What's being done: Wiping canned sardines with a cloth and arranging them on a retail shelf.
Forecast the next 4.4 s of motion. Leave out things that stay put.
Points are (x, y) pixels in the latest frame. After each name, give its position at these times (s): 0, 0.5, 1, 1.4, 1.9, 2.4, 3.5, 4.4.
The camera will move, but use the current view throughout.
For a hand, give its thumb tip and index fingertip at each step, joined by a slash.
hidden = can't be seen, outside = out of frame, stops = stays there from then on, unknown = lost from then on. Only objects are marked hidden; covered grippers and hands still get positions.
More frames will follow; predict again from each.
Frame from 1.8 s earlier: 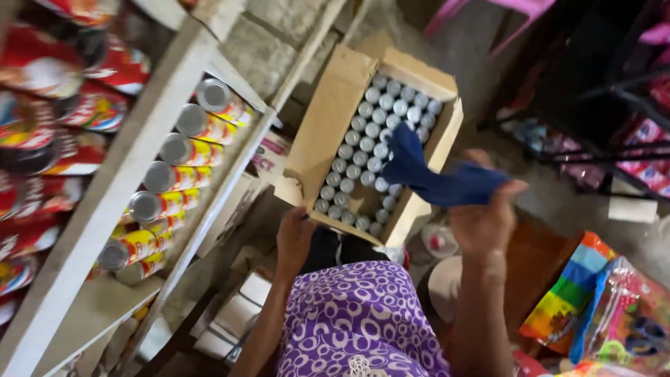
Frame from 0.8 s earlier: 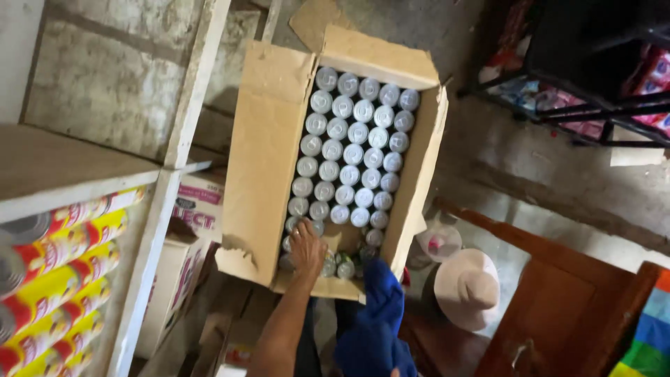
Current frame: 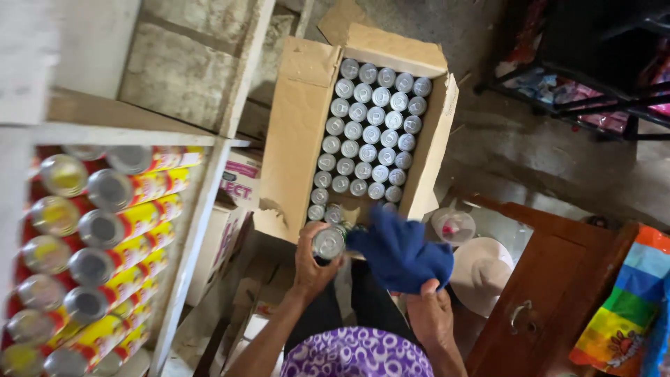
blue cloth: (403, 254) (334, 280) (304, 333) (277, 342) (248, 355) outside outside (224, 366)
green Uni-Pak sardine can: (329, 244) (323, 305) (299, 351) (265, 360) (250, 368) (247, 368) (238, 362) (242, 367)
left hand: (345, 255)/(326, 225) (360, 319)/(320, 275) (341, 351)/(297, 311) (301, 348)/(250, 335) (285, 366)/(238, 342) (280, 355)/(227, 339) (278, 351)/(224, 330) (273, 347)/(220, 336)
right hand: (432, 284)/(408, 277) (339, 340)/(341, 321) outside/(315, 349) outside/(293, 367) outside/(258, 370) outside outside outside

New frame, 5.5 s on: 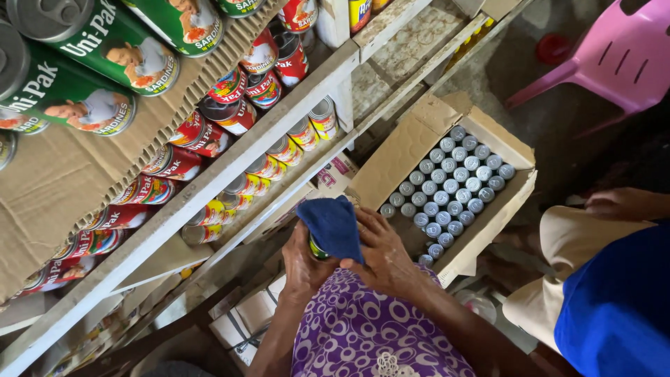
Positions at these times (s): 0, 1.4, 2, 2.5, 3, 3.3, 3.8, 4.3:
blue cloth: (333, 225) (309, 207) (317, 209) (330, 217) (333, 202) (332, 205) (321, 228) (311, 212)
green Uni-Pak sardine can: (317, 246) hidden (288, 221) (302, 223) (327, 235) (324, 236) (298, 221) (330, 250)
left hand: (349, 245)/(320, 223) (269, 215)/(302, 206) (269, 224)/(285, 199) (292, 228)/(306, 203) (298, 231)/(314, 206) (319, 239)/(320, 214) (315, 217)/(286, 215) (304, 220)/(318, 212)
right hand: (339, 263)/(333, 237) (298, 268)/(287, 239) (310, 255)/(303, 246) (319, 245)/(311, 235) (331, 209)/(322, 205) (348, 218)/(331, 229) (311, 271)/(300, 242) (336, 217)/(321, 181)

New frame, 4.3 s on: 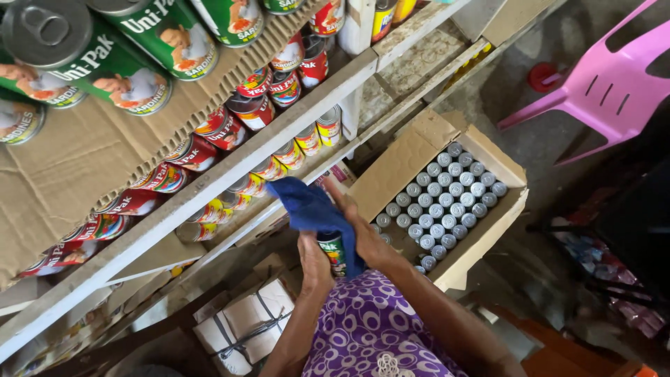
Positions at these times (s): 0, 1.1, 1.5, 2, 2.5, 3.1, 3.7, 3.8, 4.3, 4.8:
blue cloth: (317, 213) (373, 268) (356, 243) (338, 213) (323, 219) (329, 215) (372, 219) (371, 237) (358, 255) (390, 209)
green Uni-Pak sardine can: (332, 252) (349, 264) (301, 221) (305, 224) (294, 219) (292, 216) (312, 232) (321, 238) (334, 256) (350, 235)
left hand: (306, 221)/(319, 215) (370, 285)/(364, 229) (269, 212)/(287, 205) (281, 211)/(309, 207) (284, 205)/(316, 198) (273, 205)/(294, 202) (340, 230)/(302, 209) (346, 239)/(310, 214) (334, 261)/(331, 223) (369, 248)/(344, 209)
right hand: (342, 219)/(327, 183) (341, 225)/(331, 225) (350, 215)/(350, 222) (337, 243)/(338, 242) (330, 250)/(323, 226) (333, 248)/(329, 235) (398, 238)/(391, 206) (393, 256)/(363, 222) (366, 282)/(351, 257) (419, 203)/(396, 198)

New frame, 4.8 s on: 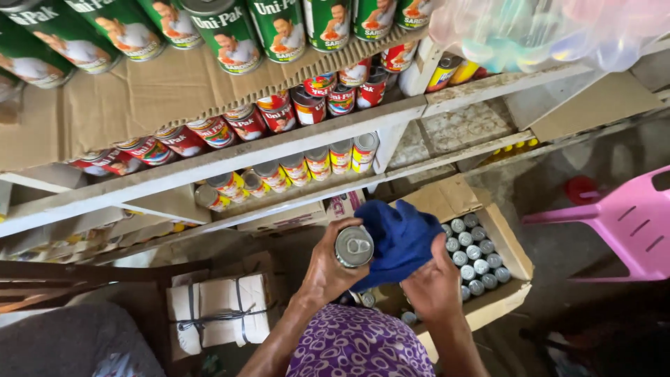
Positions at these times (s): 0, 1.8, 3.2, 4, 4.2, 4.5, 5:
blue cloth: (398, 241) (365, 251) (373, 225) (365, 226) (362, 226) (366, 257) (369, 253)
green Uni-Pak sardine can: (354, 247) (319, 241) (359, 257) (350, 250) (361, 265) (351, 262) (344, 243)
left hand: (367, 267)/(358, 221) (283, 229)/(311, 212) (346, 234)/(349, 217) (372, 260)/(354, 228) (392, 279)/(367, 230) (359, 251)/(358, 220) (317, 223)/(341, 217)
right hand: (427, 245)/(407, 233) (379, 295)/(382, 274) (381, 236)/(367, 249) (368, 254)/(362, 243) (365, 271)/(363, 236) (369, 242)/(345, 254) (375, 236)/(355, 239)

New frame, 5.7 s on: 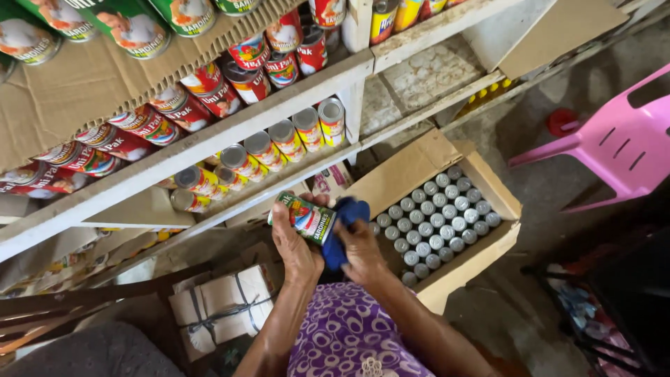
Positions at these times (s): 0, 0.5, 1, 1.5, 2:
blue cloth: (343, 225) (356, 233) (335, 218) (348, 200) hidden
green Uni-Pak sardine can: (305, 218) (312, 212) (315, 216) (318, 213) (282, 200)
left hand: (274, 206)/(297, 197) (276, 207)/(299, 194) (292, 216)/(309, 195) (306, 218)/(302, 196) (303, 215)/(265, 181)
right hand: (330, 224)/(331, 227) (359, 231)/(369, 243) (334, 198)/(310, 204) (345, 195)/(332, 202) unknown

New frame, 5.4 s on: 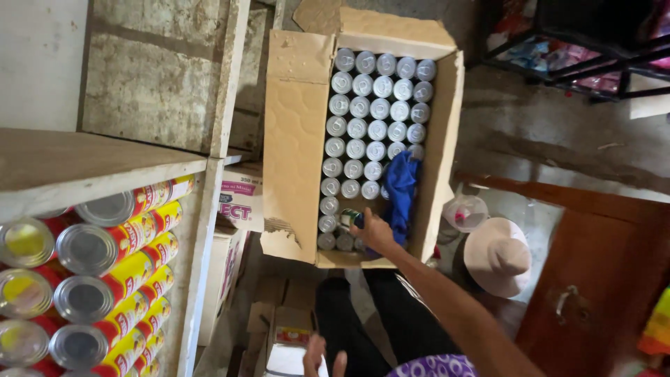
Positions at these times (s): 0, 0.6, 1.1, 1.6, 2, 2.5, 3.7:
blue cloth: (401, 194) (370, 302) outside outside (279, 366) outside outside
green Uni-Pak sardine can: (352, 219) (296, 321) outside outside outside outside outside
left hand: (343, 355)/(318, 340) (326, 327)/(309, 298) outside outside outside outside outside
right hand: (353, 227)/(367, 211) (369, 276)/(339, 279) outside outside (262, 365)/(281, 335) outside outside

